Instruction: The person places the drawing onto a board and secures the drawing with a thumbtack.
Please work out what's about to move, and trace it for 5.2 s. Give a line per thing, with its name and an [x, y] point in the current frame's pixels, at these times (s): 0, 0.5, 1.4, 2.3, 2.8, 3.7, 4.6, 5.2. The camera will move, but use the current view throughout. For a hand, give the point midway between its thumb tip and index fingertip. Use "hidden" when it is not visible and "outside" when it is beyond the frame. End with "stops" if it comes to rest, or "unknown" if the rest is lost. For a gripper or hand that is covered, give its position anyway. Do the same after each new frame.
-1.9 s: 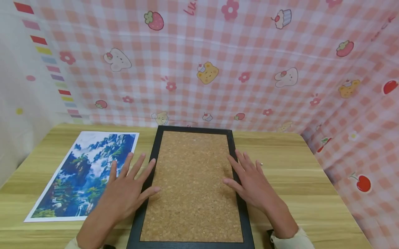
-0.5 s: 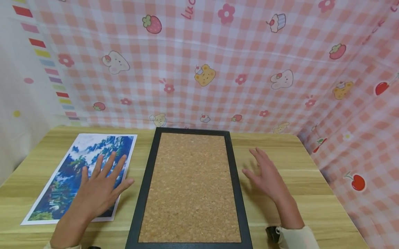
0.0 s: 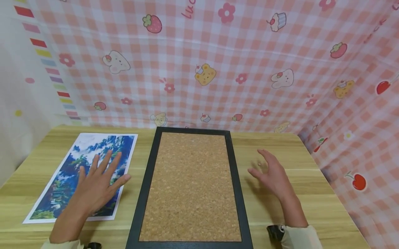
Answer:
blue mountain landscape drawing: [88, 174] [88, 174] [88, 174] [88, 174] [88, 174] [89, 174] [103, 179] [105, 170]
left hand: [128, 161] [120, 162] [92, 161] [69, 173] [71, 174] [70, 173] [68, 172] [77, 167]
right hand: [250, 158] [252, 157] [255, 160] [253, 161] [255, 165] [258, 165] [260, 156] [260, 154]

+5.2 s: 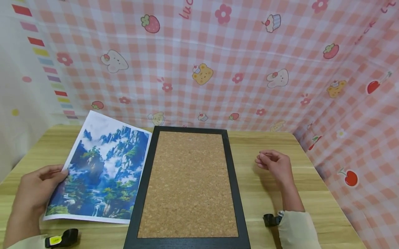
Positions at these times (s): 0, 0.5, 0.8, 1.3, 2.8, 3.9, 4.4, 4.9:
blue mountain landscape drawing: [104, 168] [101, 166] [99, 162] [109, 158] [137, 175] [151, 174] [156, 174] [159, 173]
small metal thumbtack: [257, 156] [257, 155] [257, 153] [256, 149] [249, 145] [248, 144] stops
left hand: [75, 166] [71, 160] [68, 157] [78, 158] [108, 164] [121, 167] [126, 167] [130, 167]
right hand: [257, 152] [255, 152] [255, 150] [253, 147] [246, 144] [246, 143] stops

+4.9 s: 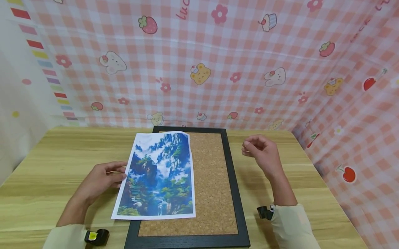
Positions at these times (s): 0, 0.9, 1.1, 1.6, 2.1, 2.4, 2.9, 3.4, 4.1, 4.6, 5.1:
blue mountain landscape drawing: [158, 173] [166, 174] [167, 174] [174, 175] [177, 176] [178, 175] [181, 175] [184, 176] stops
small metal thumbtack: [244, 142] [242, 142] [241, 142] [238, 140] [235, 138] [231, 137] [226, 135] [219, 135] [206, 133] [198, 134] [194, 134]
left hand: [130, 167] [136, 167] [138, 167] [144, 168] [148, 169] [149, 169] [152, 169] [155, 169] stops
right hand: [242, 141] [240, 141] [239, 141] [237, 139] [233, 137] [230, 136] [225, 134] [217, 134] [205, 133] [198, 132] [194, 133]

